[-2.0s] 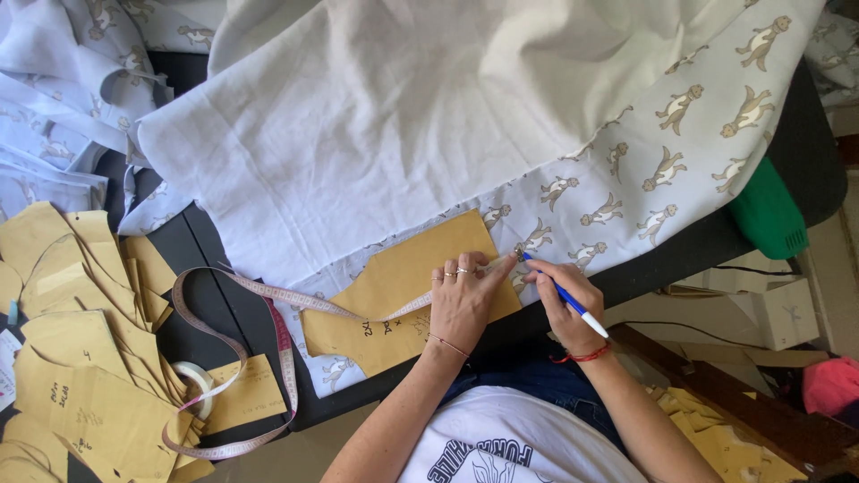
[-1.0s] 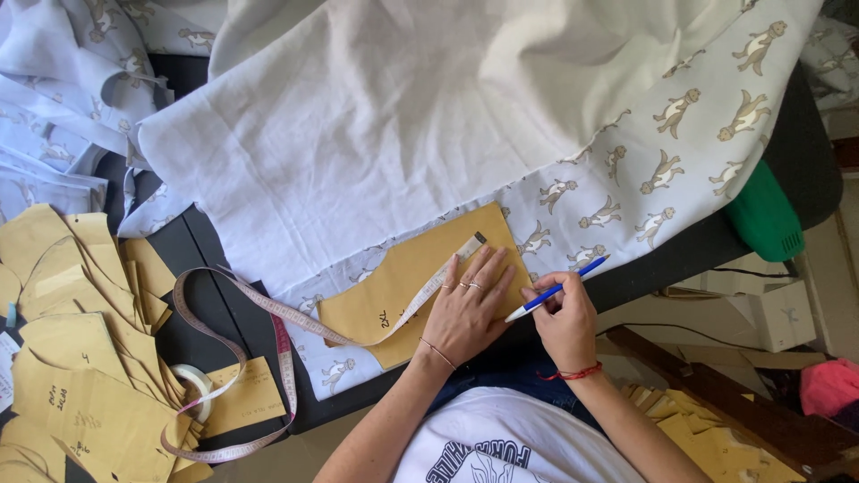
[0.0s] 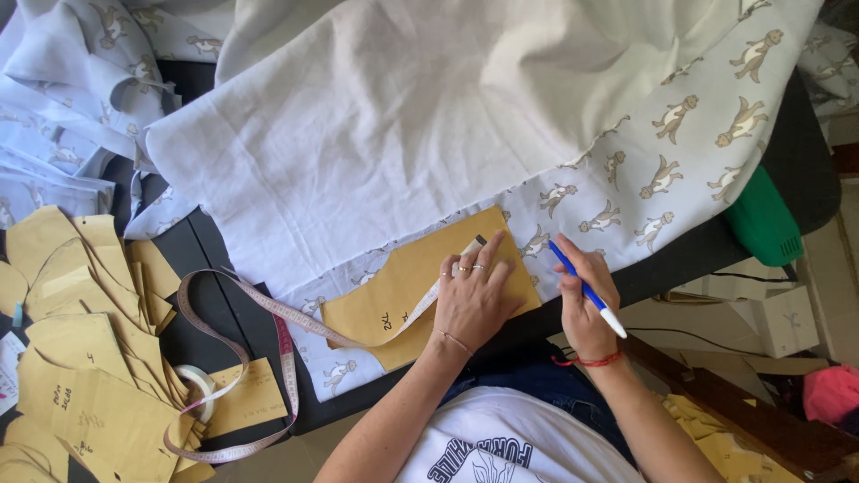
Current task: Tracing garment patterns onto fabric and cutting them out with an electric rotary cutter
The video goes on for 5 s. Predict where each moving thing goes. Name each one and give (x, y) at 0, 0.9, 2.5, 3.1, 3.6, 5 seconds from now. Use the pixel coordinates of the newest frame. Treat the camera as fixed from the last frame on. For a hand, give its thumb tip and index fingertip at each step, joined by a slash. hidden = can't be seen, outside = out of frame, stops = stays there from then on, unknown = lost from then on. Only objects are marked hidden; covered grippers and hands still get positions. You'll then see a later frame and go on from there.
blue and white pen: (585, 287) (599, 264) (574, 220) stops
yellow cardboard pattern marked 2XL: (423, 287) (422, 293) outside outside hidden hidden
pink and white measuring tape: (274, 329) (271, 332) hidden (216, 362) stops
green electric rotary cutter: (764, 217) (764, 217) (764, 217) (764, 217) (755, 191) (603, 376)
left hand: (521, 306)/(508, 268) (498, 300)/(486, 257) unknown
right hand: (562, 271)/(557, 243) (572, 277)/(582, 286) outside (776, 421)/(798, 407) (735, 217)/(780, 171) (571, 388)/(589, 366)

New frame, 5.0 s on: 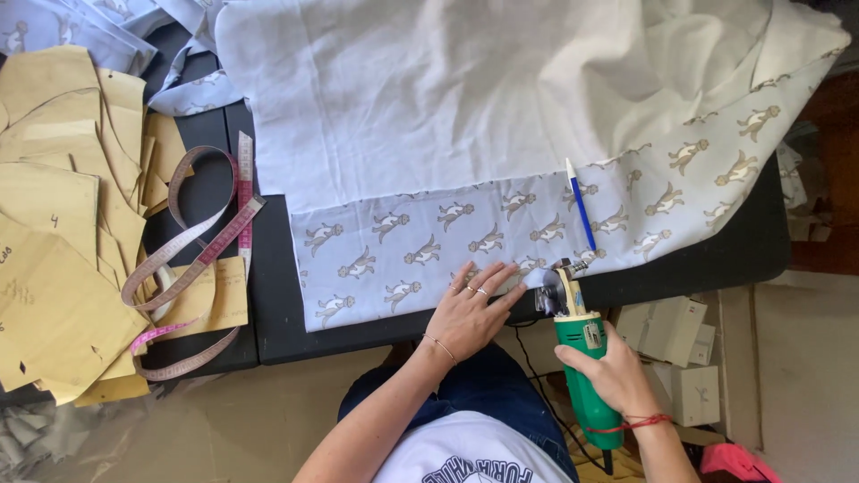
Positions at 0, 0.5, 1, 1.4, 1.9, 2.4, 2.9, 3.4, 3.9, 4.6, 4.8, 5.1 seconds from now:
green electric rotary cutter: (582, 352) (575, 311) (566, 252) (608, 201) (582, 169) (522, 167) (470, 170) (444, 150) (426, 178) (364, 207) (336, 213) (419, 290)
left hand: (508, 307)/(526, 284) (505, 309)/(519, 287) (502, 308)/(514, 288) (470, 268)/(474, 271) (468, 269)/(475, 272) (468, 270)/(473, 273) (465, 270)/(468, 268) (308, 307)/(309, 304) (307, 312)/(310, 307) (306, 315)/(307, 309) (301, 317)/(301, 314) (285, 345)/(287, 328)
right hand: (562, 347)/(576, 337) (547, 301)/(564, 290) (525, 243)/(556, 229) (603, 227)/(589, 189) (590, 194)/(566, 164) (527, 196)/(508, 168) (466, 206)/(456, 167) (455, 169)/(432, 152) (432, 206)/(405, 178) (352, 252)/(351, 210) (324, 256)/(314, 213) (375, 334)/(379, 285)

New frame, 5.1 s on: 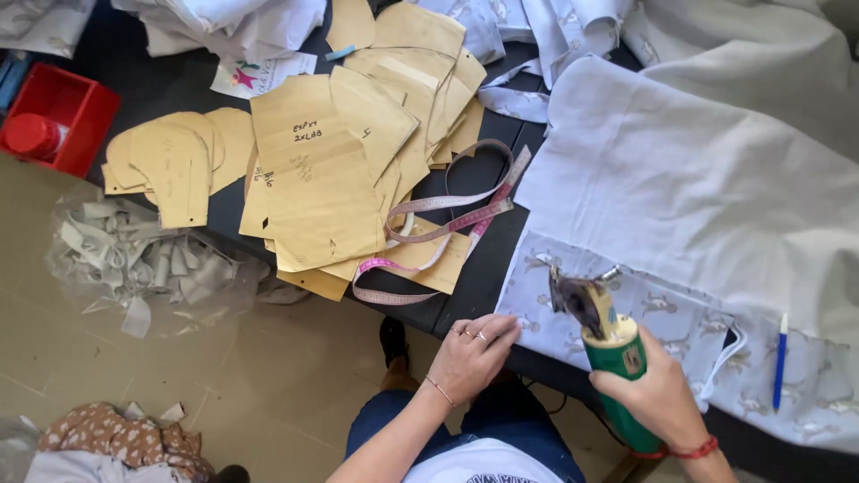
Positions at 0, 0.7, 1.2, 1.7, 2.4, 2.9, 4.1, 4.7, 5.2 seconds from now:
green electric rotary cutter: (612, 356) (551, 429) (560, 414) (578, 386) (565, 329) (519, 387) (524, 372) (623, 407) outside
small curved fabric scrap: hidden hidden hidden hidden (500, 322) (476, 284) (335, 313) hidden hidden
narrow fabric strip: (604, 262) (604, 262) (604, 262) (604, 262) (604, 262) (604, 262) (604, 262) (604, 262) (581, 262)
left hand: (507, 339)/(520, 327) (496, 344)/(513, 339) (498, 344)/(510, 339) (496, 345)/(509, 339) (492, 348)/(503, 344) (467, 303)/(458, 296) (313, 330)/(320, 332) (192, 271)/(191, 248) (645, 297)/(648, 291)
right hand: (595, 376)/(605, 335) (528, 419)/(549, 419) (535, 405)/(554, 403) (552, 388)/(570, 369) (544, 357)/(561, 319) (501, 379)/(521, 381) (507, 371)/(519, 357) (600, 412)/(623, 392) (833, 474)/(843, 473)

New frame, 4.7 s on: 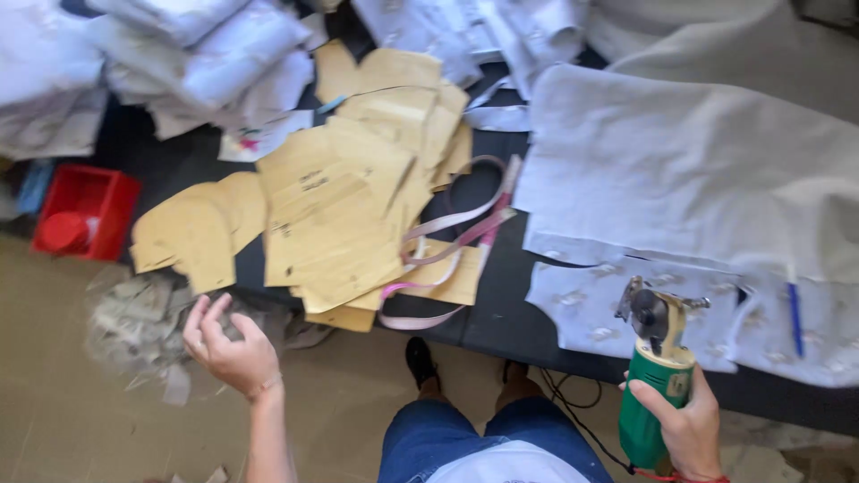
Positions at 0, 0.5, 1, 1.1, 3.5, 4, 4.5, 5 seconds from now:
blue and white pen: (795, 311) (795, 311) (795, 311) (795, 311) hidden (695, 263) (719, 265) (800, 248)
green electric rotary cutter: (656, 373) outside outside outside hidden hidden hidden outside
roll of white masking tape: (417, 245) (417, 245) (417, 245) (417, 245) (417, 245) (417, 245) (416, 239) (442, 278)
narrow fabric strip: (591, 251) (592, 246) (636, 251) (642, 251) hidden hidden hidden hidden
left hand: (234, 320)/(231, 299) (654, 267)/(656, 261) (703, 249)/(694, 246) (710, 252)/(701, 247) (235, 279)/(229, 267) (406, 257)/(391, 228) (422, 256)/(405, 250) (444, 263)/(446, 281)
right hand: (636, 381)/(654, 359) outside (829, 340)/(814, 336) (831, 334)/(817, 331) unknown

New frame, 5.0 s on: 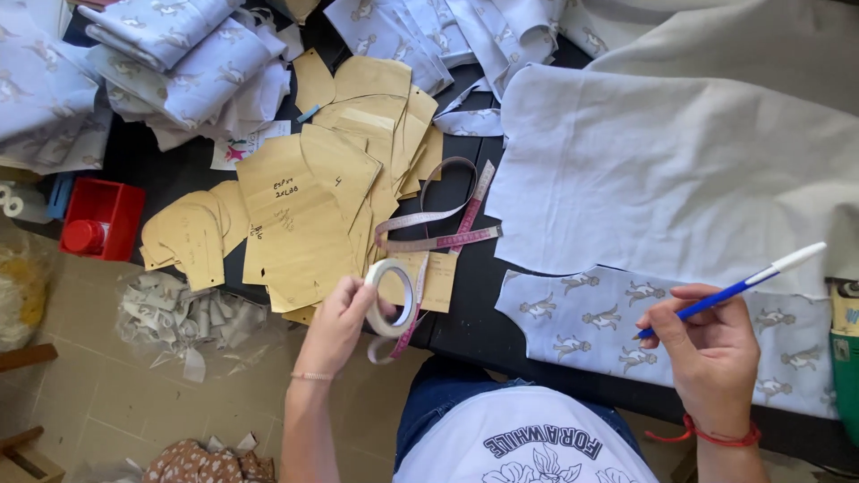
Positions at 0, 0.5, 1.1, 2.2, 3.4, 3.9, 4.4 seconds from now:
blue and white pen: (732, 291) (748, 391) (752, 408) (676, 447) (542, 331) (625, 299) (702, 319)
roll of white masking tape: (389, 298) (562, 384) (569, 397) (543, 356) (412, 253) stops
dinosaur-print garment panel: (611, 322) (611, 322) (611, 322) (611, 322) (611, 322) (613, 331) (548, 275)
left hand: (378, 289)/(383, 305) (563, 392)/(549, 394) (571, 413)/(558, 409) (558, 374)/(542, 378) (446, 283)/(451, 258) (559, 353)/(540, 349) (487, 319)/(487, 286)
right hand: (658, 311)/(679, 297) (598, 366)/(615, 400) (604, 369)/(610, 406) (599, 357)/(583, 340) (548, 309)/(553, 298) (623, 297)/(641, 280) (613, 293)/(627, 256)

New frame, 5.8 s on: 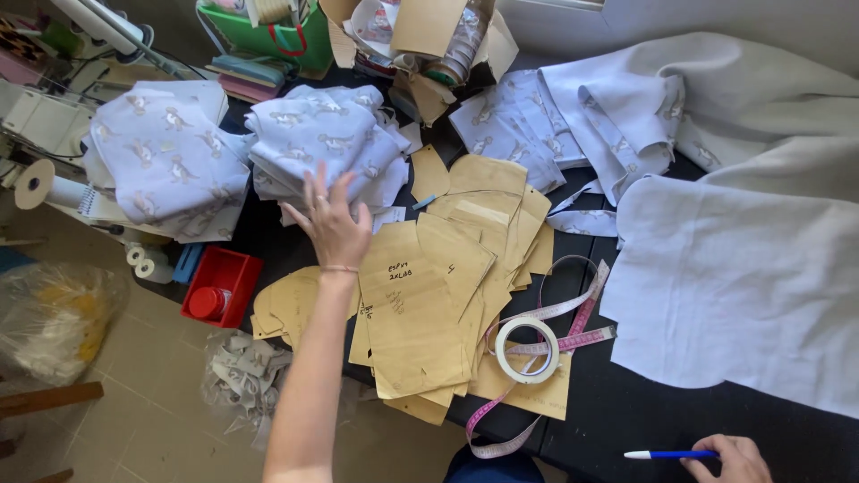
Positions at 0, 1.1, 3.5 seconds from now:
blue and white pen: (671, 455) (585, 377) (585, 377)
large dinosaur-print fabric sheet: (745, 275) (745, 275) outside
left hand: (364, 212)/(361, 182) (593, 419)/(592, 413) (674, 379)/(657, 359)
right hand: (684, 462)/(692, 452) outside outside

